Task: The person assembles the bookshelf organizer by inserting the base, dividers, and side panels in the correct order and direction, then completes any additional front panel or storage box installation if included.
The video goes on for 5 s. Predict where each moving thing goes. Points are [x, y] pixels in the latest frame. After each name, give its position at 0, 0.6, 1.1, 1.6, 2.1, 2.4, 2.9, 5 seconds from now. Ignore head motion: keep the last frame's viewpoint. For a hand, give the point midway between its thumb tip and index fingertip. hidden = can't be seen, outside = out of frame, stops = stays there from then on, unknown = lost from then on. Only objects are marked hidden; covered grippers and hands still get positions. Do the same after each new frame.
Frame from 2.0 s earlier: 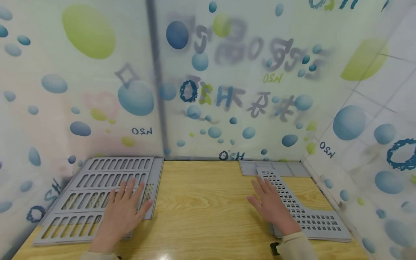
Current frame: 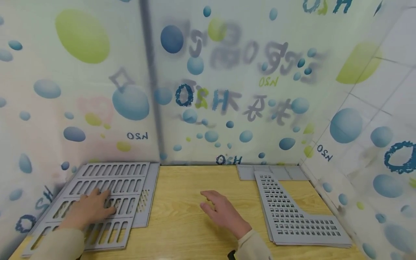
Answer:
gray slotted base panel: [95, 201] [96, 199] [110, 196] [121, 199] [146, 201] [160, 200] [169, 212] [194, 219]
left hand: [108, 201] [111, 195] [121, 192] [132, 195] [155, 197] [168, 198] [172, 203] [163, 240]
right hand: [197, 197] [198, 198] [200, 198] [204, 196] [207, 194] [209, 193] [213, 190] [227, 201]

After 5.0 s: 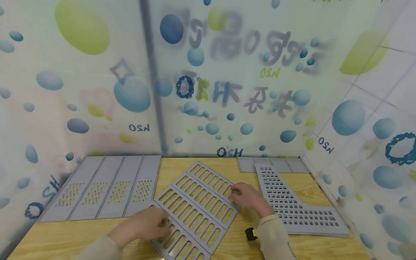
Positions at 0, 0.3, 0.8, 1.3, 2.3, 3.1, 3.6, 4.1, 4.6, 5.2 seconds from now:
gray slotted base panel: [194, 209] [192, 207] [198, 200] [198, 201] [193, 199] [193, 199] [193, 205] [194, 207] stops
gray L-shaped perforated divider: [285, 204] [285, 204] [285, 204] [285, 204] hidden [281, 195] [261, 170] [249, 160] [245, 155] [243, 154]
left hand: [164, 228] [169, 211] [168, 213] [170, 222] [175, 196] [174, 191] [174, 196] [174, 199] stops

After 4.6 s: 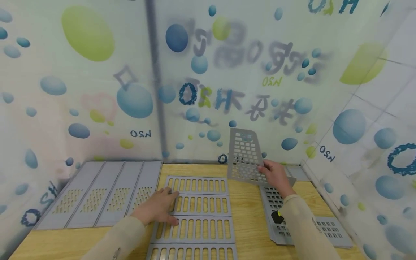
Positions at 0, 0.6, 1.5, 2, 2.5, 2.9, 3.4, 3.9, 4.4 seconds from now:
gray slotted base panel: [196, 215] [196, 216] [196, 216] [197, 217] [197, 223] [198, 224] [198, 222] [215, 223] [213, 222]
gray L-shaped perforated divider: [248, 162] [245, 161] [244, 161] [247, 160] [237, 163] [238, 161] [235, 159] [209, 158] [203, 158]
left hand: [175, 208] [175, 208] [176, 198] [177, 196] [169, 198] [172, 204] [166, 197] [179, 197] [179, 198]
right hand: [256, 170] [253, 167] [252, 165] [255, 167] [246, 168] [253, 173] [249, 171] [223, 170] [216, 167]

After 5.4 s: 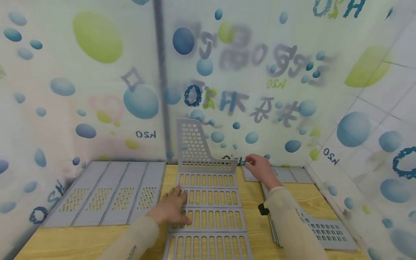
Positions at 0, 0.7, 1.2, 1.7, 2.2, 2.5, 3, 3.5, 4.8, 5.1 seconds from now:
gray L-shaped perforated divider: [303, 220] [288, 212] [277, 190] [256, 173] [255, 172] [251, 170] [252, 170] [252, 170] [225, 172] [222, 173]
left hand: [185, 207] [183, 206] [183, 206] [183, 206] [183, 206] [183, 206] [178, 202] stops
right hand: [242, 163] [291, 207] [277, 180] [261, 172] [260, 170] [256, 168] [263, 180] [267, 183] [258, 186] [252, 186]

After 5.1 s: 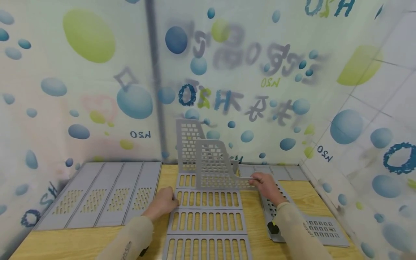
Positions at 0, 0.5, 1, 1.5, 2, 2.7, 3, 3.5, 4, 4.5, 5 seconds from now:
gray L-shaped perforated divider: [218, 172] [206, 171] [198, 170] [198, 168] [196, 167] stops
gray L-shaped perforated divider: [276, 213] [276, 213] [276, 213] [276, 213] [276, 213] [276, 213] [282, 210] [277, 197] [261, 184] [264, 188] [256, 188]
left hand: [172, 202] [172, 202] [172, 201] [172, 203] [172, 202] [176, 209] [176, 214] [175, 214] unknown
right hand: [247, 185] [238, 185] [231, 184] [236, 186] [236, 183] [263, 189] [282, 204] [277, 182] [264, 179] [266, 186] [257, 189]

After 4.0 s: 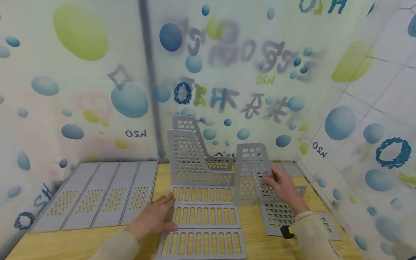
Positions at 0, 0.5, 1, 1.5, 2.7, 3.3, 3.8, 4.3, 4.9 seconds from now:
gray L-shaped perforated divider: [256, 181] [259, 184] [252, 185] hidden [196, 185] [190, 183] [187, 176] stops
gray L-shaped perforated divider: [281, 216] [281, 216] [281, 216] [281, 216] [281, 216] [281, 216] [281, 216] [280, 207] [272, 196]
right hand: [261, 176] [262, 183] [253, 186] unknown

